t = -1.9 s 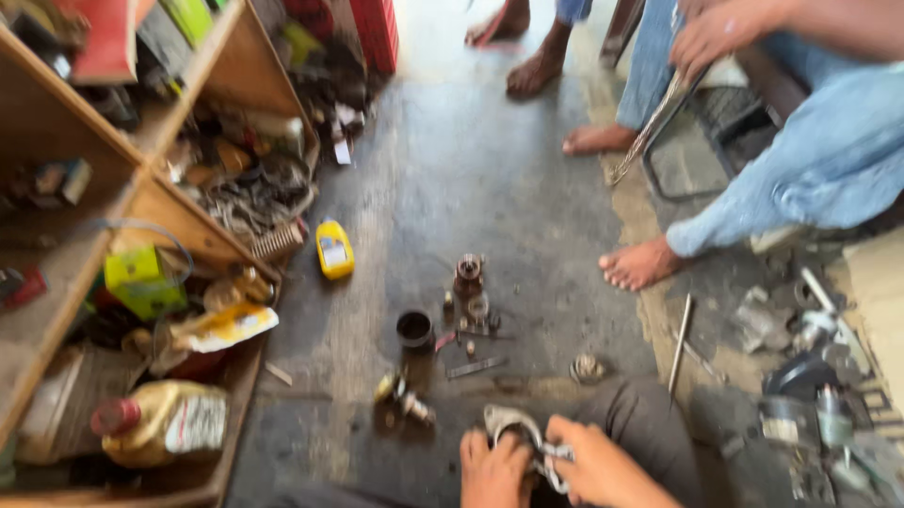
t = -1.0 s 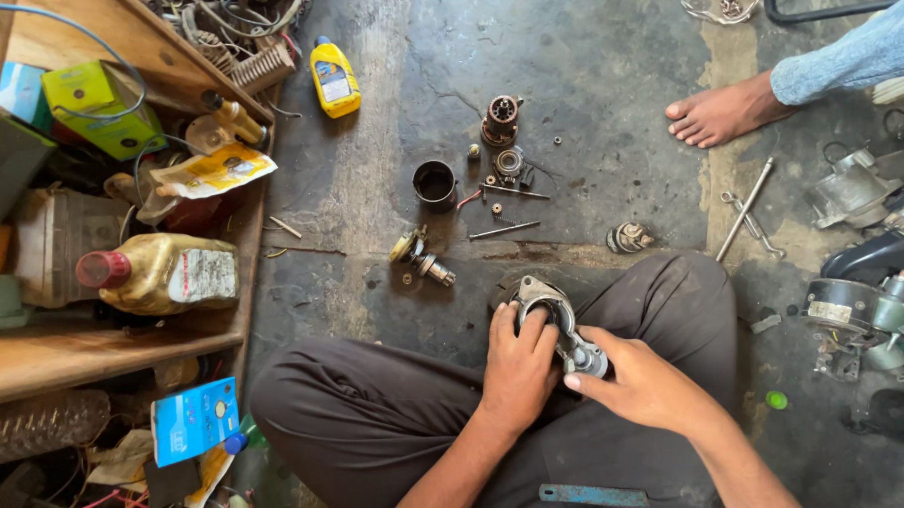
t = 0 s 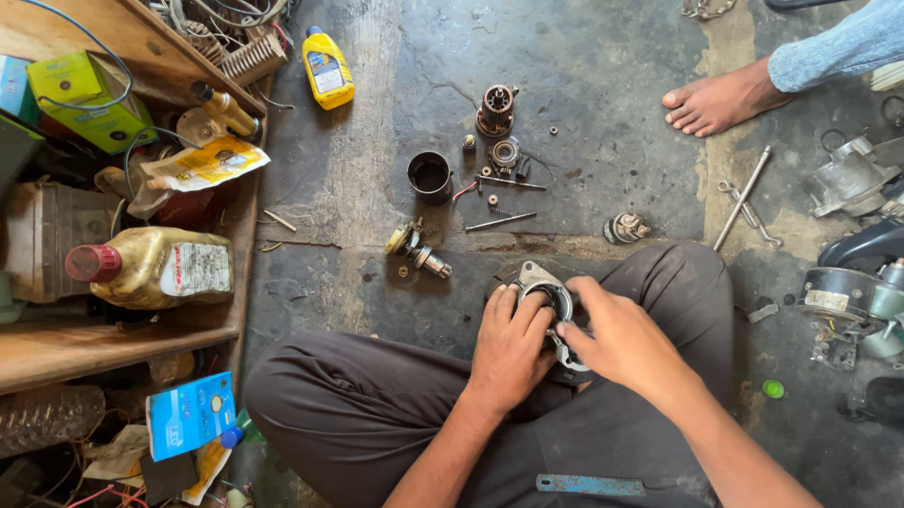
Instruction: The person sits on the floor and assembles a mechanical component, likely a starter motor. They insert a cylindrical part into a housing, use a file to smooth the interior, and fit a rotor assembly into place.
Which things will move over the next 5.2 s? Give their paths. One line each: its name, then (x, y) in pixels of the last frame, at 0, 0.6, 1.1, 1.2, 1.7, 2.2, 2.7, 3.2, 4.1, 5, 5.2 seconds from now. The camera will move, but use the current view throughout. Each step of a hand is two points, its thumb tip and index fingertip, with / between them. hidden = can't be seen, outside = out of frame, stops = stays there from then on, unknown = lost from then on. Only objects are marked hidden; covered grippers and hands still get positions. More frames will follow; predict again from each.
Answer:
silver starter motor housing: (549, 308) (546, 308) (548, 311) (544, 309) (558, 316) (558, 319) (551, 344) stops
drive shaft assembly with yellowish ring gear: (415, 248) (415, 248) (415, 248) (415, 248) (415, 248) (415, 248) (415, 248) (415, 248) (425, 246) (588, 312) (585, 312)
left hand: (554, 350)/(551, 310) (547, 347)/(549, 306) (546, 344)/(553, 314) (545, 345)/(551, 309) (547, 354)/(553, 312) (537, 343)/(549, 313) (436, 283)/(440, 270) (384, 225)/(370, 213) (434, 260)/(408, 233) (550, 326)/(583, 312) (548, 326)/(578, 310)
right hand: (563, 327)/(571, 289) (565, 331)/(566, 284) (565, 331)/(564, 291) (564, 334)/(561, 290) (637, 366)/(640, 335) (534, 418)/(530, 393) (563, 399)/(563, 380) (563, 373)/(572, 360) (645, 327)/(657, 297) (593, 339)/(603, 296) (587, 336)/(602, 311)

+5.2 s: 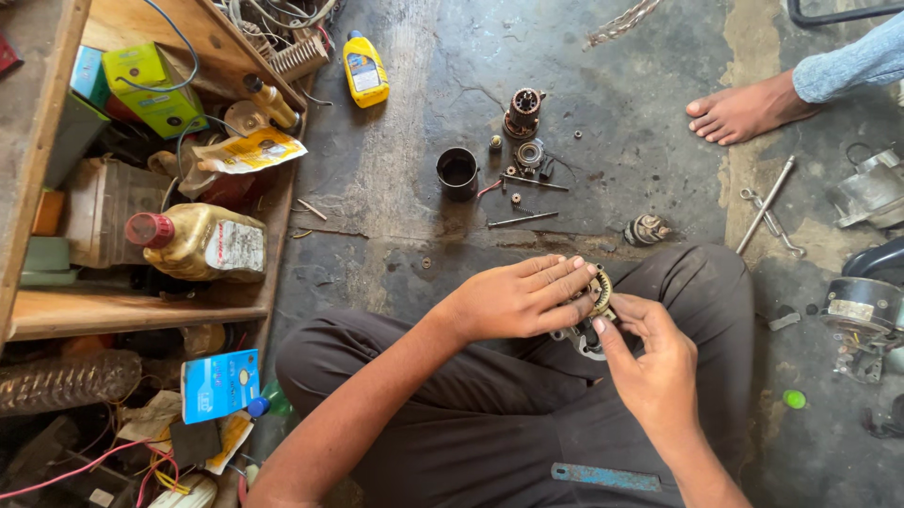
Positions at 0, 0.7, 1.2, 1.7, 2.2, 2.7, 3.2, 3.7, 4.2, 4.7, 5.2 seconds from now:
silver starter motor housing: (585, 336) (554, 303) (555, 308) (570, 315) (576, 321) (576, 318) (576, 324) (577, 319) (601, 301) (750, 250) (661, 286)
drive shaft assembly with yellowish ring gear: (596, 294) (570, 297) (561, 289) (560, 291) (563, 297) (561, 295) (560, 297) (559, 292) (583, 268) (790, 193) (629, 249)
left hand: (561, 307)/(590, 291) (525, 310)/(554, 265) (533, 308)/(552, 255) (552, 319)/(568, 257) stops
right hand: (598, 319)/(613, 296) (580, 331)/(589, 326) (572, 321)/(578, 273) (598, 337)/(609, 299) (588, 329)/(584, 315) (590, 331)/(583, 313) (592, 334)/(586, 311) (591, 330)/(585, 311) (596, 314)/(621, 286) (839, 288)/(834, 212) (741, 339)/(726, 240)

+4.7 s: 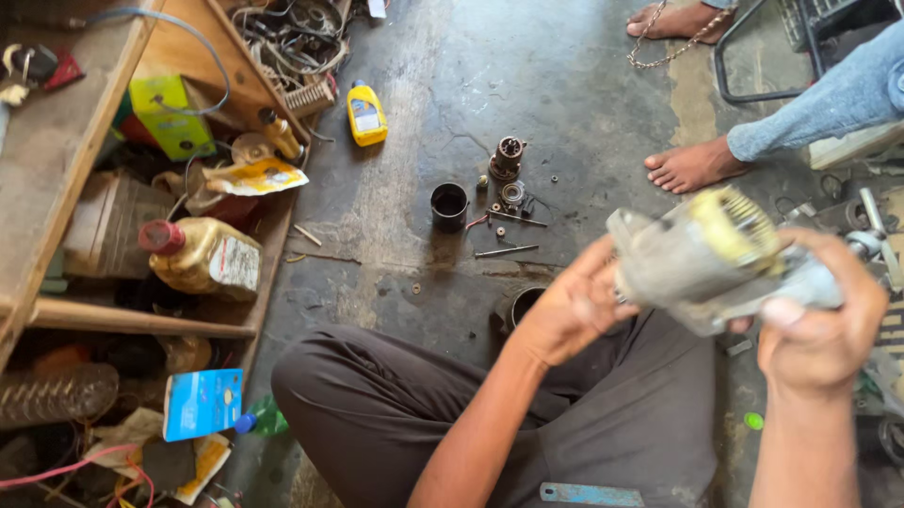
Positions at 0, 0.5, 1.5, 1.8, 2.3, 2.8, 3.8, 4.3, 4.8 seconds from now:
silver starter motor housing: (706, 275) (636, 308) (623, 298) (612, 292) (612, 288) (603, 316) (595, 338) (580, 346) (581, 347)
drive shaft assembly with yellowish ring gear: (734, 230) (602, 275) (603, 259) (604, 250) (609, 247) (579, 286) (565, 297) (556, 297) (553, 296)
left hand: (597, 304)/(634, 239) (581, 351)/(591, 255) (546, 283)/(588, 265) (549, 269)/(586, 257) (560, 274)/(580, 262) (551, 272)/(564, 232) (548, 317)/(576, 271) (525, 316)/(581, 278) (530, 322)/(583, 276)
right hand: (779, 306)/(769, 246) (704, 347)/(686, 267) (655, 326)/(688, 291) (645, 322)/(673, 296) (664, 312)/(679, 287) (616, 352)/(640, 331) (606, 381)/(625, 354) (583, 388)/(651, 347) (588, 382)/(650, 353)

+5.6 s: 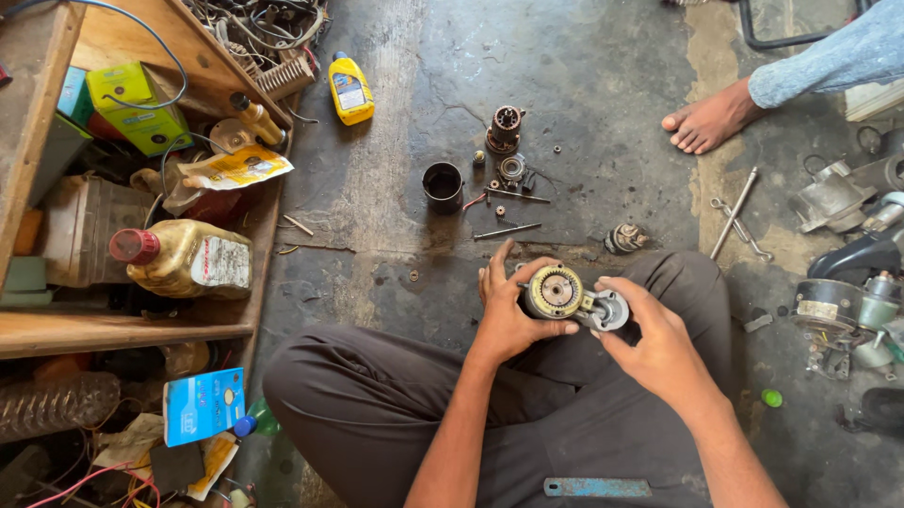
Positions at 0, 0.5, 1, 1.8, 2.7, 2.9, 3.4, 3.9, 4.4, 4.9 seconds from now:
silver starter motor housing: (582, 302) (548, 292) (555, 297) (565, 286) (557, 289) stops
drive shaft assembly with yellowish ring gear: (557, 292) (555, 293) (573, 269) (573, 190) (572, 198) stops
small grey rubber piece: hidden hidden hidden hidden hidden hidden hidden hidden (622, 309) (579, 311)
left hand: (575, 332)/(555, 264) (558, 328)/(548, 262) (567, 336)/(555, 266) (565, 328)/(540, 247) (403, 265)/(397, 242) (381, 245)/(373, 240) (444, 289)/(437, 266) (441, 283)/(430, 262) (490, 273)/(487, 257) (568, 317)/(566, 303)
right hand: (600, 334)/(605, 277) (548, 330)/(548, 266) (582, 304)/(600, 242) (588, 178)/(597, 173) (683, 237)/(686, 229) (674, 259)/(677, 254) (604, 265)/(602, 256) (572, 259)/(572, 251) (631, 321)/(631, 299) (586, 316)/(588, 299)

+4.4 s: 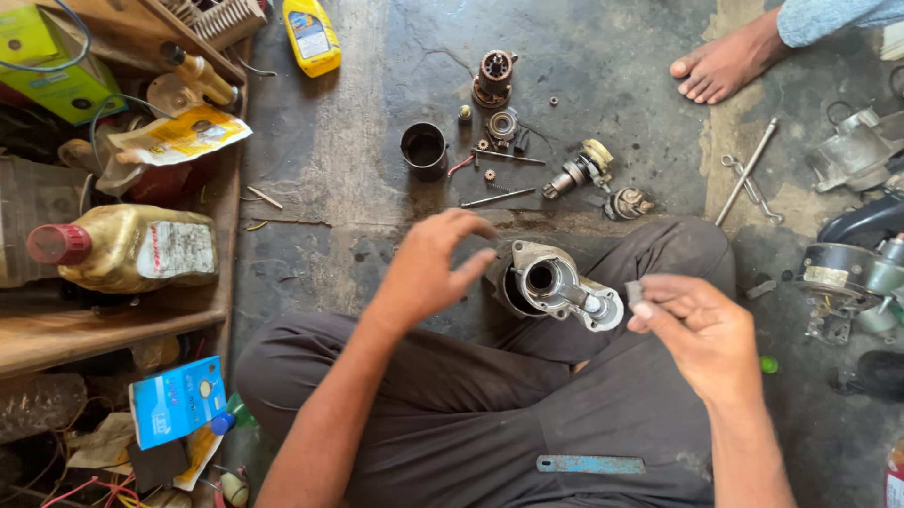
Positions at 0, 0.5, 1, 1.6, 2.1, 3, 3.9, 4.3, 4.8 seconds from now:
blue hacksaw blade piece: (590, 464) (590, 464) (590, 464) (590, 464) (590, 464) (584, 308) (550, 287) stops
small grey rubber piece: (634, 294) (589, 300) (604, 259) (620, 215) (535, 280) (537, 290) (538, 299) stops
left hand: (490, 257)/(486, 238) (576, 308)/(575, 292) (428, 231)/(412, 220) (516, 263)/(512, 221) (533, 295)/(530, 269) (532, 297)/(527, 282) (536, 315)/(533, 283) stops
right hand: (644, 308)/(645, 282) (596, 304)/(599, 287) (640, 214)/(649, 203) (628, 222)/(624, 212) (606, 326)/(603, 306) (580, 343)/(599, 304) (547, 322)/(565, 284) (547, 320)/(558, 282) (544, 320)/(555, 281)

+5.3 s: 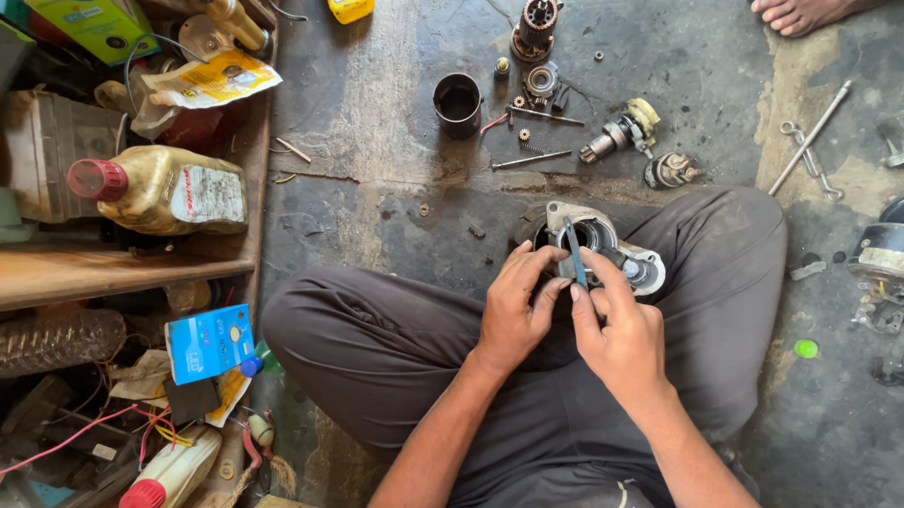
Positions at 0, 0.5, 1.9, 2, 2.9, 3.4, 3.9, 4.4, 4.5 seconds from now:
blue hacksaw blade piece: (576, 255) (581, 275) (581, 292) (578, 276) (575, 290) (589, 295) (586, 280) (652, 253) (658, 242)
small grey rubber piece: (565, 267) (566, 270) (563, 269) (563, 269) (555, 266) (530, 283) (565, 298) (553, 286) (553, 281)
left hand: (564, 279)/(561, 252) (565, 280)/(563, 254) (563, 281)/(558, 255) (561, 282)/(559, 255) (558, 279)/(554, 255) (518, 291)/(515, 269) (563, 317)/(561, 271) (549, 301)/(543, 272) (548, 298)/(546, 268)
right hand: (575, 290)/(589, 251) (577, 309)/(591, 272) (576, 320)/(589, 284) (576, 308)/(587, 272) (571, 317)/(583, 282) (588, 315)/(605, 273) (592, 310)/(589, 275) (647, 279)/(650, 248) (674, 252)/(683, 210)

